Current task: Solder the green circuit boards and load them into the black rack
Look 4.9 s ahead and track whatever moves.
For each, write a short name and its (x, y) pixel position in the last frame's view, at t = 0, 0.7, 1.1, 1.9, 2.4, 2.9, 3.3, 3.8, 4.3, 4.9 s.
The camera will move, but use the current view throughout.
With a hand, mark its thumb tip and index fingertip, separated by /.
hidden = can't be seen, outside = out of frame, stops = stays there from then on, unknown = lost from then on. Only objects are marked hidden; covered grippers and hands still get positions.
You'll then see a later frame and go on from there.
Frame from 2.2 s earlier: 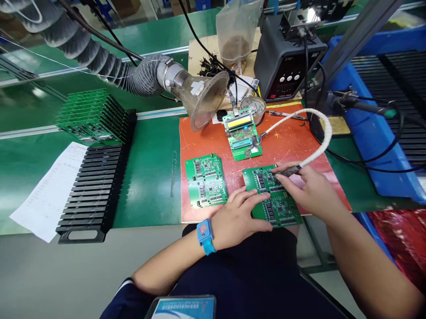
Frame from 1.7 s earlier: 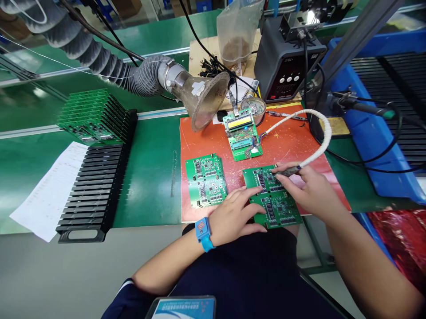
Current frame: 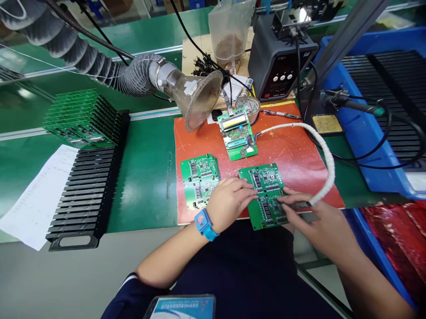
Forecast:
test probe with white-wrapped cable: (300, 205) (298, 203) (299, 203) (299, 202) (301, 202) (294, 167) (286, 169) stops
left hand: (258, 197)/(258, 192) (249, 189)/(241, 164) (250, 189)/(242, 171) (251, 190)/(243, 173) (252, 190)/(243, 173) (188, 170)/(180, 156) (189, 170)/(185, 160) (271, 236)/(269, 216) (270, 236)/(269, 214) (270, 235)/(265, 222)
right hand: (287, 207)/(284, 202) (287, 208)/(283, 201) (287, 207)/(283, 201) (287, 207)/(284, 202) (289, 207)/(286, 200) (278, 171)/(280, 165) (275, 174)/(273, 170) stops

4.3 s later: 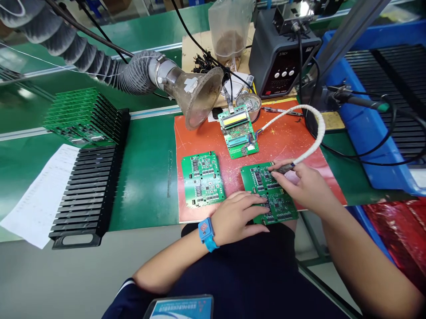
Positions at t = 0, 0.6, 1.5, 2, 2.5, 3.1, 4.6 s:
left hand: (272, 234)/(270, 212) (271, 233)/(266, 220) (258, 197)/(261, 189) (260, 193)/(259, 192) (246, 194)/(261, 184) (260, 194)/(258, 190) (259, 194)/(260, 191)

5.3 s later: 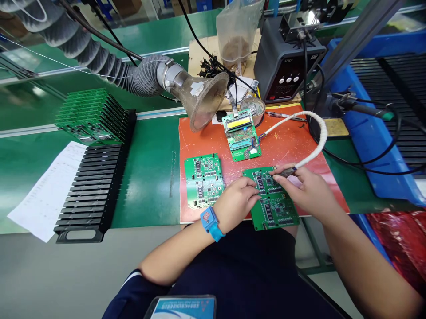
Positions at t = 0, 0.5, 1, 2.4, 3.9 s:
left hand: (260, 198)/(261, 194) (262, 198)/(260, 194) (279, 222)/(265, 182) stops

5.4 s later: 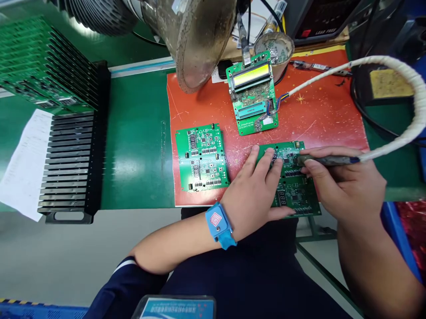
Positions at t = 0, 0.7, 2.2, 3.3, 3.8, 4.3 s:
test probe with white-wrapped cable: (333, 160) (320, 156) (316, 156) (314, 155) (353, 190) (337, 201)
right hand: (306, 162)/(309, 154) (298, 159)/(299, 154) (297, 159)/(297, 154) (298, 160)/(297, 154) (322, 190)/(320, 181) (315, 201)/(313, 193)

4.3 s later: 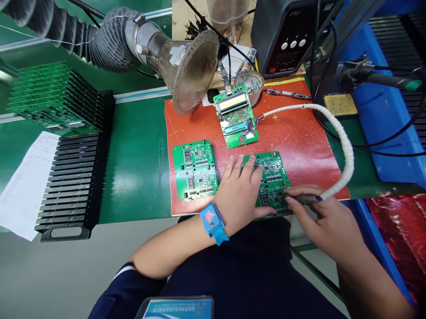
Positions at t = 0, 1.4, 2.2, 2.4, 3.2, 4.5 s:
test probe with white-wrapped cable: (307, 198) (300, 197) (300, 197) (300, 197) (308, 158) (289, 161)
green circuit board: (196, 170) (196, 170) (196, 170) (196, 170) (217, 172) (198, 170)
left hand: (274, 212)/(261, 168) (276, 216)/(260, 168) (274, 219)/(257, 166) (275, 218)/(257, 166) (220, 199)/(211, 148) (268, 223)/(267, 200)
right hand: (291, 200)/(289, 194) (287, 200)/(285, 195) (287, 199)/(285, 194) (287, 200)/(285, 195) (291, 161)/(290, 156) (274, 164)/(274, 162)

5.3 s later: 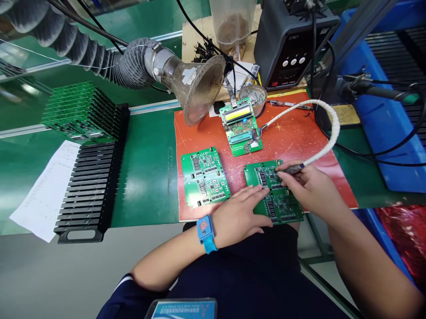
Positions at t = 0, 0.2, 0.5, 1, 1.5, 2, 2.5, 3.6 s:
test probe with white-wrapped cable: (293, 168) (293, 168) (293, 168) (293, 168) (314, 191) (308, 203) (303, 203) (302, 202)
left hand: (265, 231)/(271, 223) (265, 231)/(271, 222) (277, 234)/(271, 213) (260, 192)/(260, 188) (271, 199)/(270, 190) (276, 209)/(271, 196) (278, 209)/(272, 195) (289, 240)/(270, 172)
right hand: (279, 173)/(278, 169) (278, 172)/(279, 169) (279, 173)/(278, 170) (279, 173)/(278, 170) (295, 192)/(292, 187) (293, 205)/(290, 200) stops

